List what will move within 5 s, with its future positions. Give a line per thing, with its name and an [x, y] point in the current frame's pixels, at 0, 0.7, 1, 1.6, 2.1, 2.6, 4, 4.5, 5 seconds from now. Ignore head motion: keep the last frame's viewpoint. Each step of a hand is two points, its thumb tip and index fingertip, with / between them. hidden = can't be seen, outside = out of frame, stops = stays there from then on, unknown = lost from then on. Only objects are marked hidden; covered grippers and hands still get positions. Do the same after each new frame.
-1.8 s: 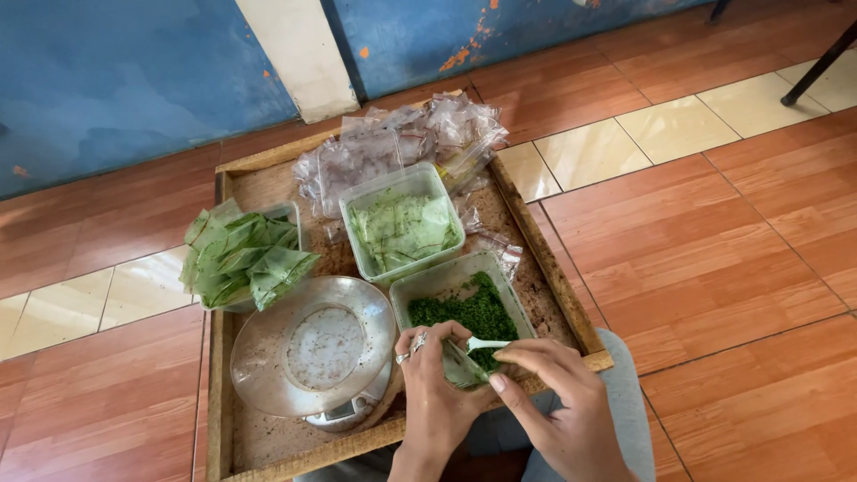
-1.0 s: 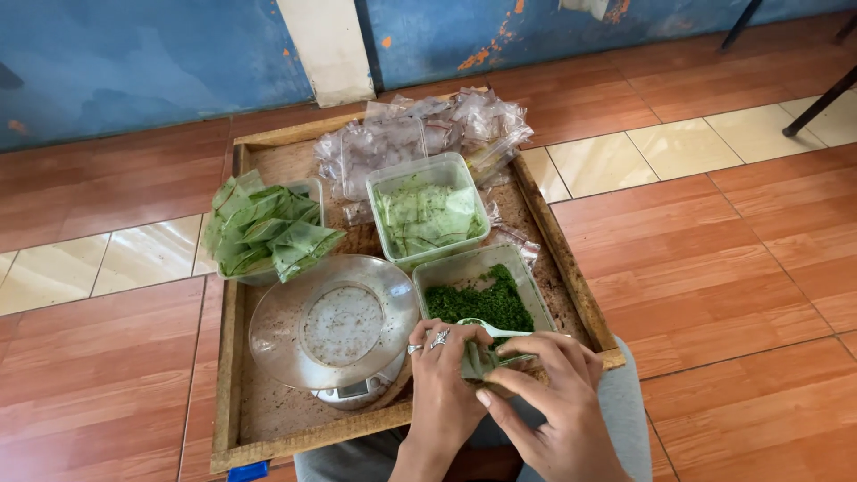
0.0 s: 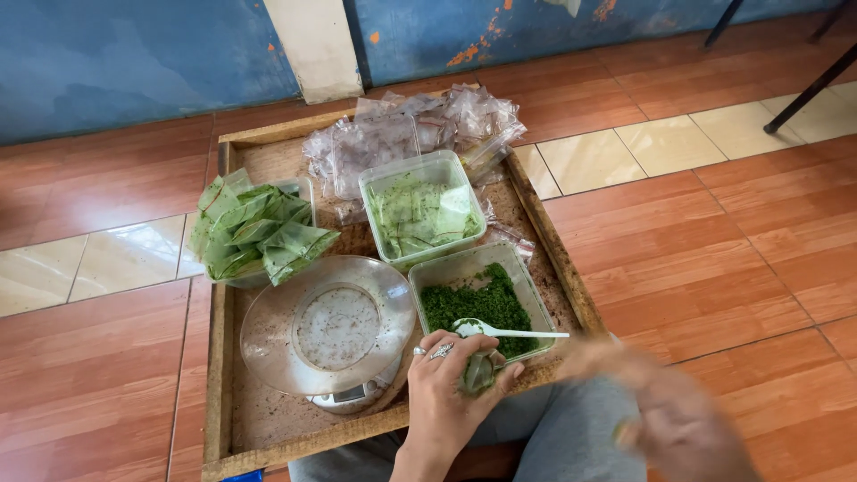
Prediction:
small green-stained plastic zip bag: [479, 372] [495, 378] [502, 378] [517, 371] [476, 384] [481, 406] [480, 402] [479, 393] [478, 355]
white plastic spoon: [509, 333] [509, 333] [509, 333] [509, 333] [509, 333] [502, 331] [509, 306] [499, 300] [521, 286]
left hand: [520, 365]/[494, 346] [545, 392]/[507, 325] [513, 386]/[510, 331] [503, 378]/[505, 324] [514, 377]/[495, 370] [516, 402]/[506, 388] [523, 403]/[503, 375] [520, 396]/[501, 365] [518, 359]/[479, 308]
right hand: [622, 428]/[564, 378] [577, 461]/[555, 383] [505, 452]/[505, 382] [538, 440]/[537, 398] [535, 465]/[518, 386] [512, 339]/[510, 332] [520, 309]/[515, 305] [514, 309]/[511, 298] [542, 290]/[537, 285]

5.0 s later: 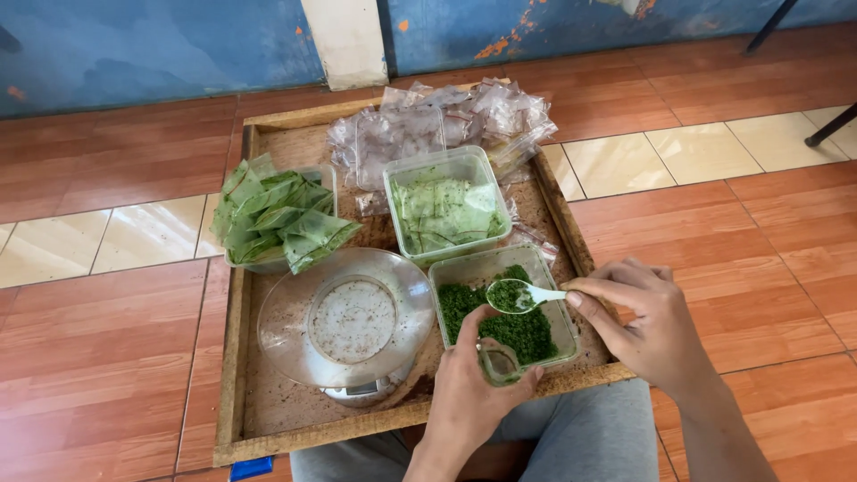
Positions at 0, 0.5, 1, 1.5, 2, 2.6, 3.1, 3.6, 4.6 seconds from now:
small green-stained plastic zip bag: [499, 361] [499, 348] [522, 327] [546, 326] [539, 336] [514, 339] [486, 333] [478, 339] [519, 324]
white plastic spoon: [550, 295] [565, 292] [590, 297] [566, 315] [559, 327] [590, 308] [563, 303] [572, 297] [592, 284]
left hand: [541, 370]/[503, 313] [541, 356]/[496, 290] [545, 342]/[506, 254] [559, 348]/[557, 251] [575, 366]/[582, 320] [552, 358]/[547, 338] [523, 337]/[516, 321] [524, 346]/[510, 318] [546, 335]/[514, 262]
right hand: [572, 301]/[566, 295] [585, 297]/[577, 289] [614, 300]/[600, 294] [579, 329]/[558, 321] [584, 331]/[575, 327] [635, 294]/[612, 314] [578, 305]/[575, 303] [548, 346]/[523, 337] [615, 285]/[604, 284]

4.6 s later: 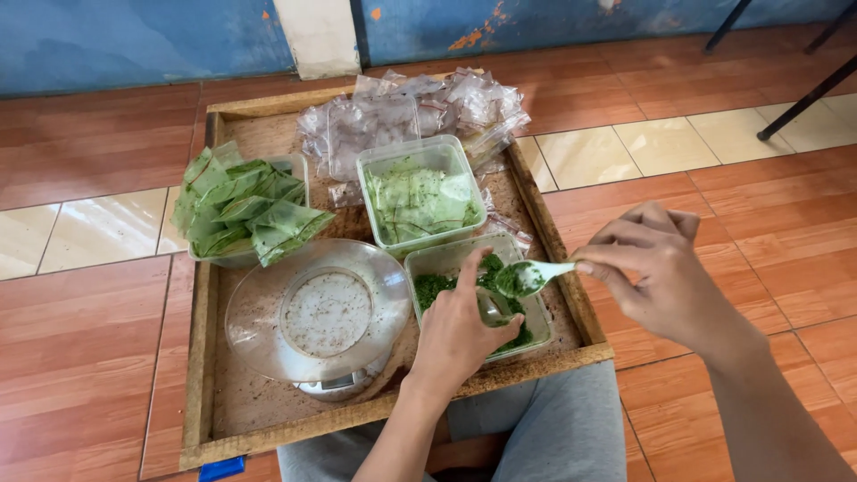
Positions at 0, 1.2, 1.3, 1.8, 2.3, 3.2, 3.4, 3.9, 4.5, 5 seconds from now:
small green-stained plastic zip bag: [493, 309] [508, 316] [507, 318] [476, 311] [440, 316] [471, 306] [491, 303] [502, 307] [500, 312] [473, 315]
white plastic spoon: [562, 268] [525, 311] [526, 314] [585, 260] [505, 313] [544, 267] [563, 257] [542, 281] [514, 312] [563, 288]
left hand: [519, 320]/[487, 248] [527, 361]/[543, 264] [527, 365]/[540, 273] [513, 317]/[496, 263] [485, 318]/[448, 249] [503, 314]/[457, 234] [513, 313]/[476, 232] [509, 322]/[504, 241] [516, 324]/[499, 242] [515, 305]/[487, 231]
right hand: [585, 268]/[574, 268] [535, 341]/[517, 327] [542, 341]/[522, 327] [618, 264]/[603, 256] [522, 309]/[516, 315] [564, 267]/[555, 259] [588, 252]/[579, 256] [526, 329]/[515, 309] [535, 330]/[520, 310] [584, 297]/[586, 281]

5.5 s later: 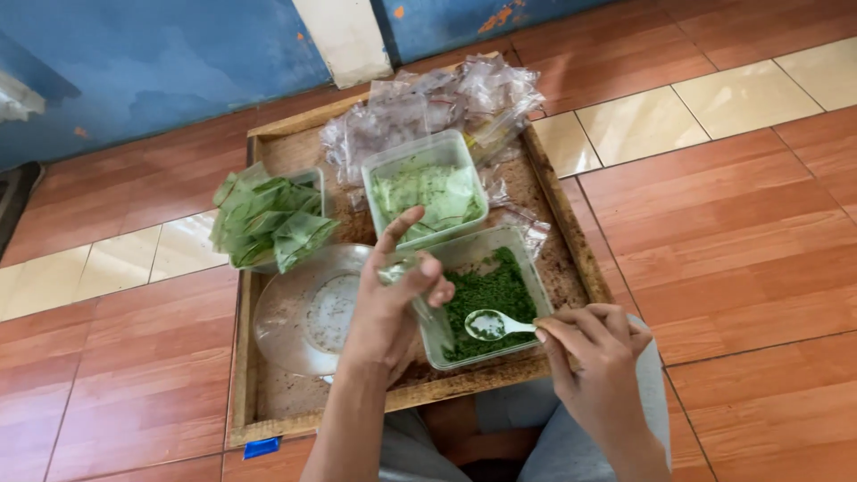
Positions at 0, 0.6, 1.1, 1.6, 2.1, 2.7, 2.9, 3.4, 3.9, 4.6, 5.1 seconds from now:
small green-stained plastic zip bag: [418, 292] [415, 272] [331, 292] [295, 321] [326, 309] [490, 295] [509, 301] [471, 311] [374, 303] [489, 276] [495, 285]
white plastic spoon: [525, 327] [525, 337] [497, 322] [483, 306] [503, 301] [542, 270] [527, 280] [486, 306] [499, 310] [480, 313] [480, 313]
left hand: [437, 270]/[422, 211] [431, 223]/[388, 200] [368, 265]/[313, 232] [334, 298]/[273, 258] [369, 297]/[298, 247] [524, 307]/[465, 214] [516, 318]/[506, 227] [502, 321]/[443, 229] [402, 290]/[353, 226] [436, 308]/[417, 229] [485, 337]/[481, 293]
right hand: [539, 333]/[535, 328] [535, 344]/[531, 334] [513, 322]/[503, 328] [491, 305]/[487, 308] [517, 305]/[517, 295] [578, 269]/[557, 263] [522, 328]/[512, 315] [511, 319]/[484, 309] [515, 314]/[513, 304] [496, 325]/[500, 296] [515, 323]/[525, 296]

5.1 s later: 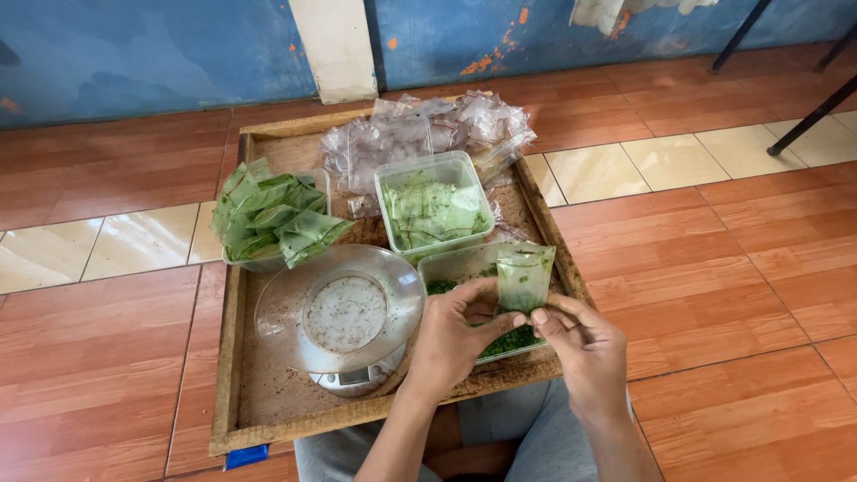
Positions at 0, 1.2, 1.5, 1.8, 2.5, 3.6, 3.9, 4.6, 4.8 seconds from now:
small green-stained plastic zip bag: [524, 281] [523, 298] [519, 292] [514, 281] [520, 280] [348, 345] [344, 339] stops
left hand: [527, 323]/[521, 284] [495, 334]/[481, 294] [489, 338]/[471, 284] [489, 318]/[465, 271] [502, 314]/[464, 259] [370, 342]/[347, 285] [292, 344]/[252, 308] [343, 380]/[336, 345] [340, 376]/[337, 342]
right hand: [537, 318]/[542, 296] [515, 325]/[520, 296] [510, 329]/[515, 312] [503, 338]/[511, 288] [511, 320]/[512, 300] [499, 346]/[494, 300] [492, 355]/[488, 308] [509, 374]/[508, 337] [510, 371]/[507, 336]

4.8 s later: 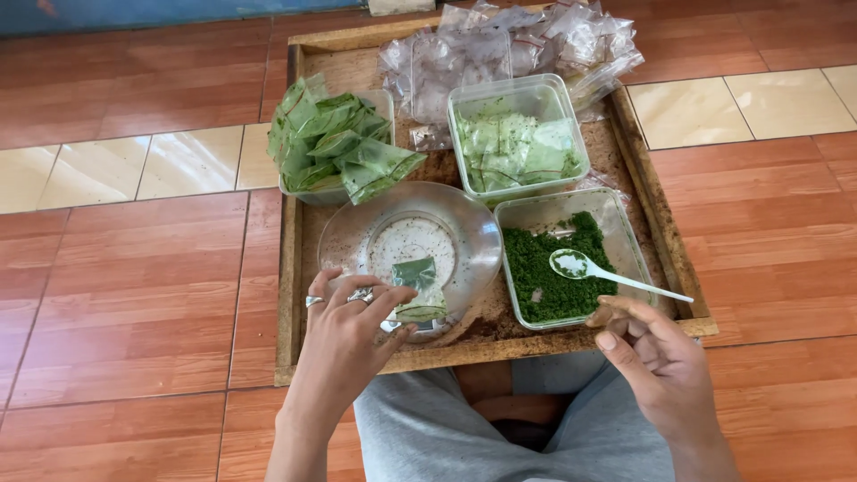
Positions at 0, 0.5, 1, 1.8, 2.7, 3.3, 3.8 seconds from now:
small green-stained plastic zip bag: [418, 291] [418, 295] [313, 37] [319, 95] hidden hidden hidden
small green-stained plastic zip bag: hidden hidden hidden hidden [552, 148] [544, 142] [615, 269]
left hand: [412, 327]/[411, 293] [404, 307]/[409, 285] [298, 42]/[290, 19] [322, 136]/[300, 74] [618, 311]/[614, 296] [615, 310]/[604, 281] [606, 305]/[591, 236]
right hand: [604, 341]/[602, 302] [620, 336]/[617, 297] [638, 330]/[635, 289] [650, 341]/[651, 299] [580, 188]/[562, 172] [540, 155]/[548, 151] [654, 291]/[666, 264]

